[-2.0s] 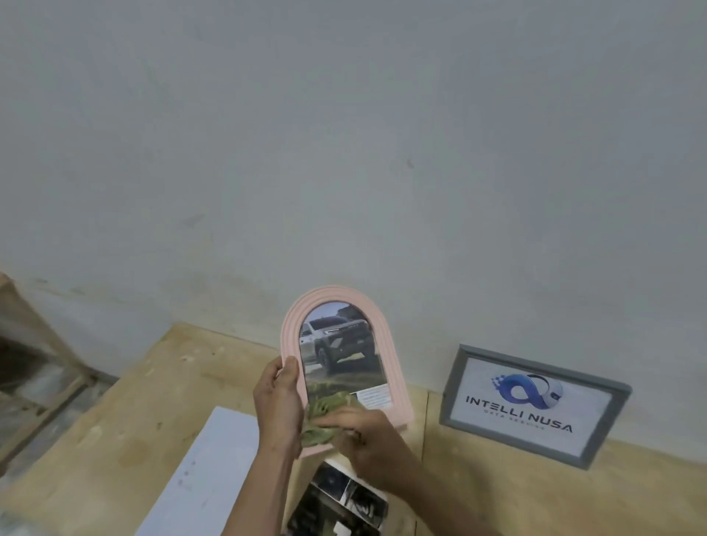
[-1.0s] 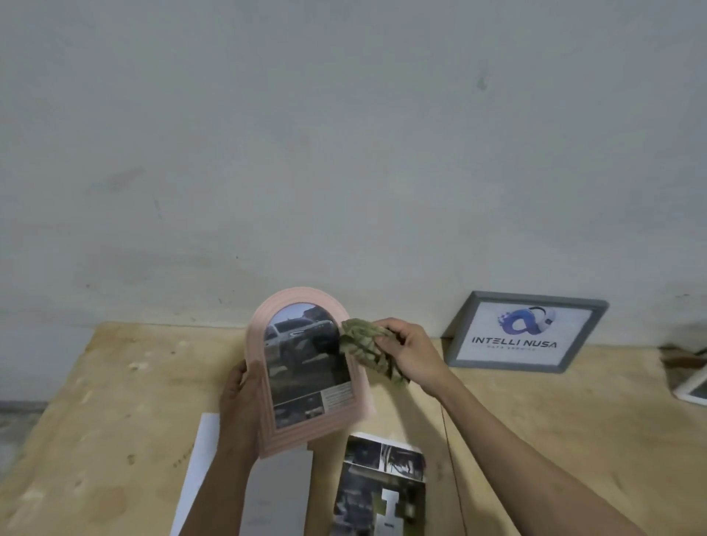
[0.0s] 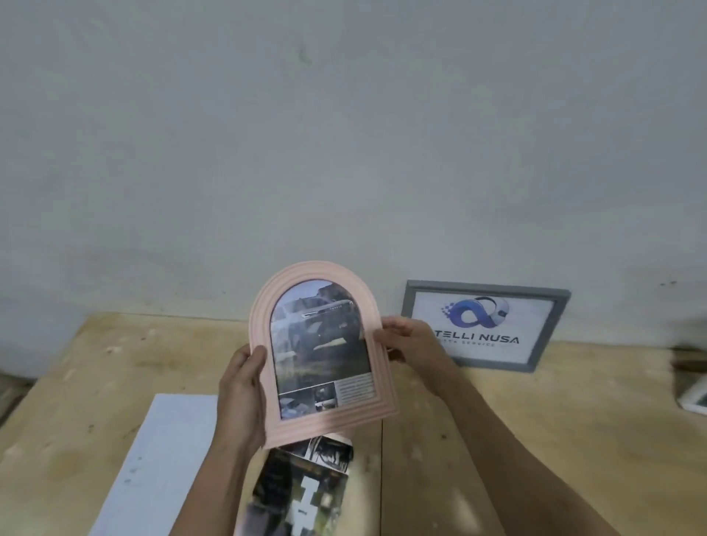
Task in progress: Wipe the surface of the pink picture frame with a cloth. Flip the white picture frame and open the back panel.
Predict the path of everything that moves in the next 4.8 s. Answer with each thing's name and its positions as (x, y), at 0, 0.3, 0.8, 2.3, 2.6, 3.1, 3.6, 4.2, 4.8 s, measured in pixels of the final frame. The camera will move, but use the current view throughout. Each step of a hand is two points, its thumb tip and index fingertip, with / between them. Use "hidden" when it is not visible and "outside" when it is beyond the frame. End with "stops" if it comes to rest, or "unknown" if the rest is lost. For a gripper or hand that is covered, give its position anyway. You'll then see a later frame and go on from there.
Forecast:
pink arched picture frame: (321, 354) (486, 362) (642, 367) (630, 340) stops
white picture frame: (696, 396) (696, 396) (696, 396) outside outside outside (645, 477) (553, 506) (549, 528)
left hand: (267, 352)/(277, 354) (425, 356)/(427, 359) (587, 356)/(591, 370) outside outside outside (649, 453)/(663, 448) (523, 495)/(544, 500) (510, 464)/(525, 484)
right hand: (376, 333)/(369, 332) (555, 362)/(544, 355) (690, 368)/(685, 373) outside outside outside outside outside outside

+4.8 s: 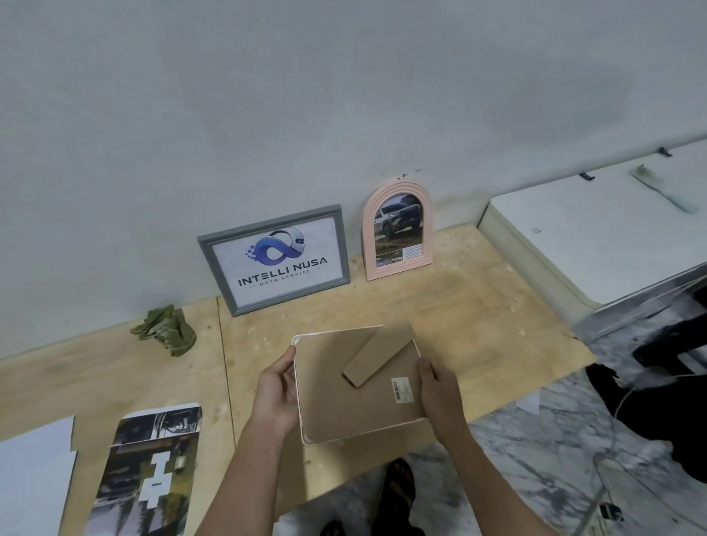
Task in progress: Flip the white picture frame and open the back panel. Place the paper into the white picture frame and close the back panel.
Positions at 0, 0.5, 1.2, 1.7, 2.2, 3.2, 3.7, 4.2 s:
white picture frame: (359, 384) (363, 384) (360, 390) (362, 394) (399, 390) (365, 405) stops
brown back panel with stand: (359, 384) (363, 385) (359, 388) (359, 390) (341, 408) (489, 361) (496, 362) (496, 362)
whitish patchy photo paper: hidden hidden hidden hidden (398, 379) (398, 379) (398, 379) (363, 399)
left hand: (299, 347)/(308, 355) (307, 334)/(327, 345) (313, 371)/(309, 383) (309, 386)/(309, 384) (285, 406)/(282, 407) (440, 362)/(442, 362) (368, 369)/(376, 373) (338, 403)/(325, 402)
right hand: (423, 358)/(416, 383) (428, 368)/(422, 394) (424, 374)/(416, 396) (422, 376)/(414, 396) (423, 379)/(420, 396) (542, 354)/(538, 352) (452, 377)/(449, 374) (393, 397)/(412, 389)

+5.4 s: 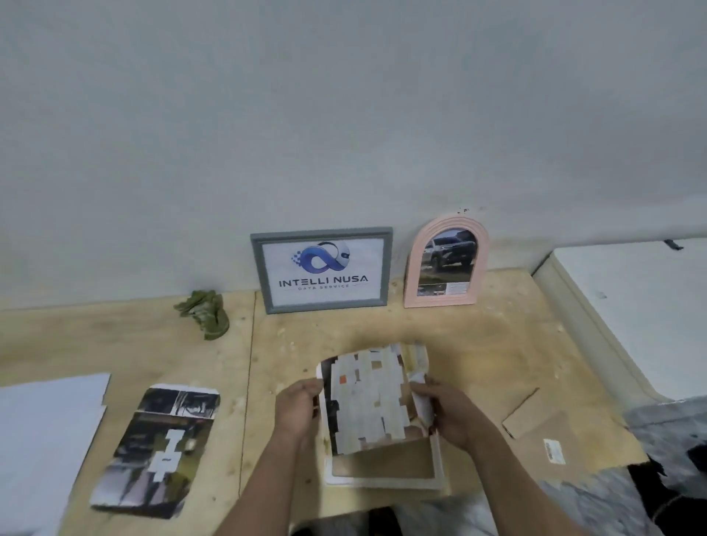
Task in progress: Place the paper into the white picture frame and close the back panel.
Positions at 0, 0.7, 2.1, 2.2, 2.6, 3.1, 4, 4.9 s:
whitish patchy photo paper: (374, 398) (99, 428) (34, 470) stops
dark car brochure paper: (157, 450) (157, 450) (136, 477) (138, 476) (234, 414) (386, 438) (383, 434) (383, 431)
left hand: (319, 389)/(328, 389) (24, 490)/(27, 489) outside outside (181, 464)/(188, 451) (331, 440)/(336, 427) (326, 438)/(333, 432) (366, 418)/(353, 389)
right hand: (410, 388)/(402, 387) (134, 374)/(135, 377) (186, 417)/(185, 419) (189, 420)/(189, 423) (288, 387)/(287, 391) (434, 453)/(437, 448) (429, 438)/(433, 436) (399, 416)/(410, 390)

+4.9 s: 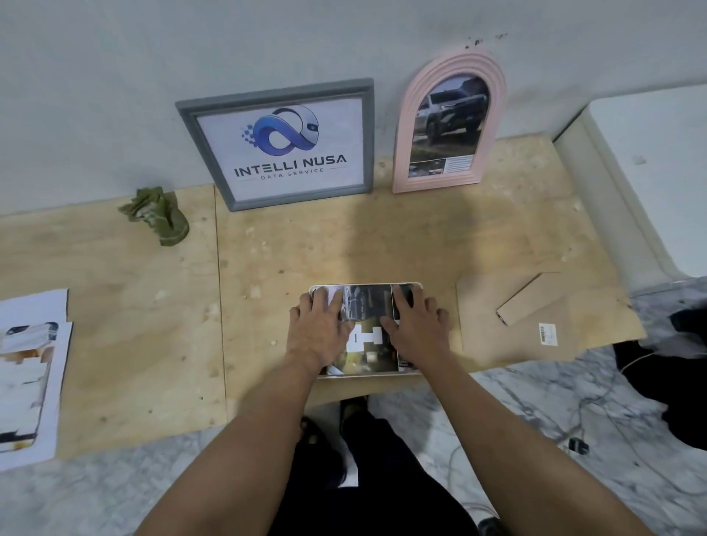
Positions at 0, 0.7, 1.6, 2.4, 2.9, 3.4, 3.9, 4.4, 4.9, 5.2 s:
white picture frame: (367, 330) (367, 330) (367, 330) (367, 330) (375, 332) (370, 308) (376, 328) (365, 331) stops
brown back panel with stand: (516, 317) (516, 317) (530, 312) (368, 334) (375, 334) (370, 310) (376, 332) (365, 335) stops
left hand: (350, 318)/(336, 289) (329, 351)/(310, 330) (476, 306)/(470, 311) (312, 341)/(313, 338) (319, 343)/(325, 346) (322, 342)/(323, 332) (324, 370)/(323, 339) (302, 305)/(310, 304) (326, 297)/(325, 292) (326, 293)/(324, 289)
right hand: (385, 314)/(398, 286) (457, 352)/(471, 325) (591, 322)/(581, 321) (428, 343)/(423, 331) (426, 325)/(423, 334) (406, 329)/(412, 319) (422, 314)/(419, 311) (420, 287)/(409, 296) (398, 280)/(407, 278) (389, 281)/(405, 281)

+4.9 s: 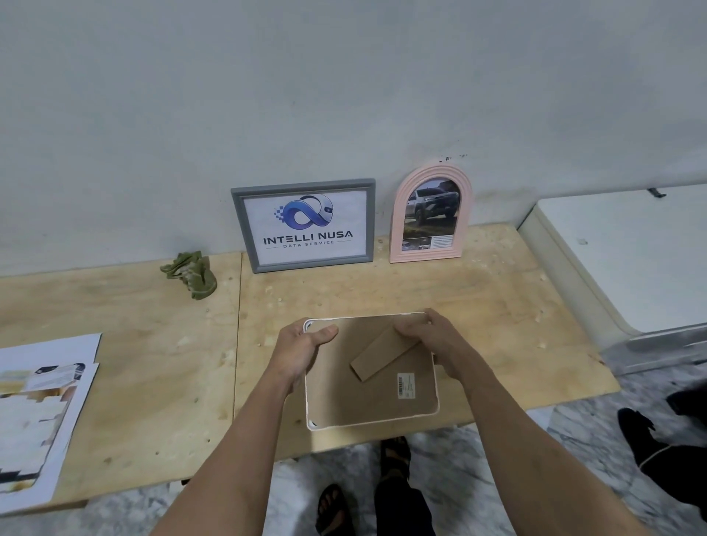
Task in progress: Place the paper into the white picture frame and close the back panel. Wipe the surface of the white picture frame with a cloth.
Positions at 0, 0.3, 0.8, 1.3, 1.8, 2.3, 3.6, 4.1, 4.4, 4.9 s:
green cloth: (191, 273) (191, 273) (191, 273) (191, 273) (191, 273) (191, 273) (175, 252) (94, 307) (137, 220) (139, 336)
white picture frame: (370, 370) (368, 369) (364, 342) (351, 327) (323, 297) (293, 296) (86, 296) (82, 276) (135, 279) (138, 263)
brown back panel with stand: (370, 370) (368, 369) (364, 342) (351, 327) (311, 323) hidden hidden hidden hidden hidden
dark car brochure paper: hidden hidden hidden hidden hidden (292, 295) (85, 295) (75, 269) (131, 278) (132, 260)
left hand: (336, 331)/(336, 328) (337, 327)/(335, 325) (315, 354)/(324, 343) (308, 361)/(306, 332) (288, 270)/(301, 287) (250, 290)/(260, 291) (27, 288)/(43, 285) (21, 274)/(37, 267) (61, 274)/(81, 266) (54, 253)/(79, 250)
right hand: (395, 319)/(402, 320) (388, 319)/(401, 321) (414, 327)/(412, 314) (403, 379)/(397, 336) (391, 322)/(370, 308) (344, 292)/(337, 296) (173, 251)/(172, 246) (116, 304)/(74, 297) (161, 225)/(113, 202) (141, 326)/(97, 336)

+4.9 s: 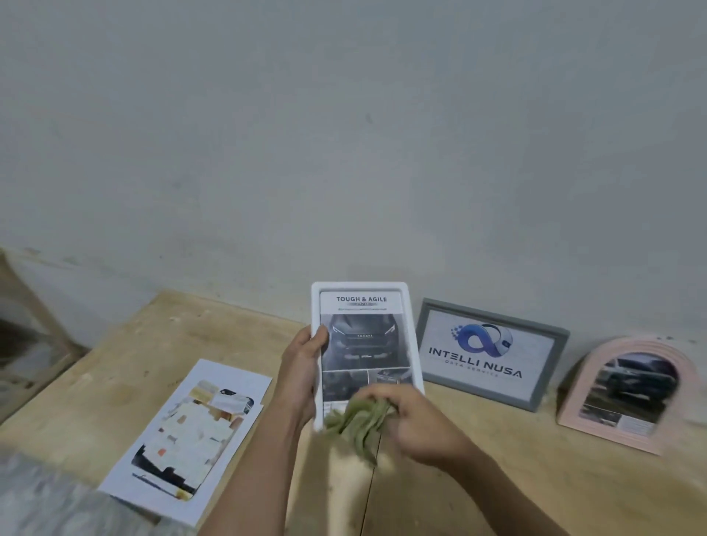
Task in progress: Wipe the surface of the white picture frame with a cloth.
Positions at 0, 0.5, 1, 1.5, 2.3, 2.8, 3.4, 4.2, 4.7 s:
green cloth: (360, 423) (344, 391) (372, 290) (377, 312) (399, 440) (358, 304) (384, 251) (372, 280) (393, 239)
white picture frame: (366, 351) (364, 337) (398, 348) (375, 364) (361, 358) (403, 330) (413, 324) (406, 323) (377, 311)
dark car brochure paper: (365, 348) (363, 331) (386, 355) (374, 365) (359, 355) (400, 326) (410, 327) (381, 343) (374, 309)
left hand: (325, 327)/(338, 329) (324, 316)/(335, 318) (358, 314)/(366, 318) (338, 331)/(345, 343) (322, 323)/(333, 328) (359, 301)/(362, 303) (366, 281)/(371, 297) (359, 285)/(354, 303) (327, 273)/(335, 296)
right hand: (372, 418)/(344, 413) (370, 409)/(333, 400) (399, 320)/(363, 295) (408, 318)/(373, 296) (425, 421)/(388, 423) (386, 332)/(358, 284) (434, 266)/(396, 221) (384, 294)/(402, 248) (429, 287)/(407, 241)

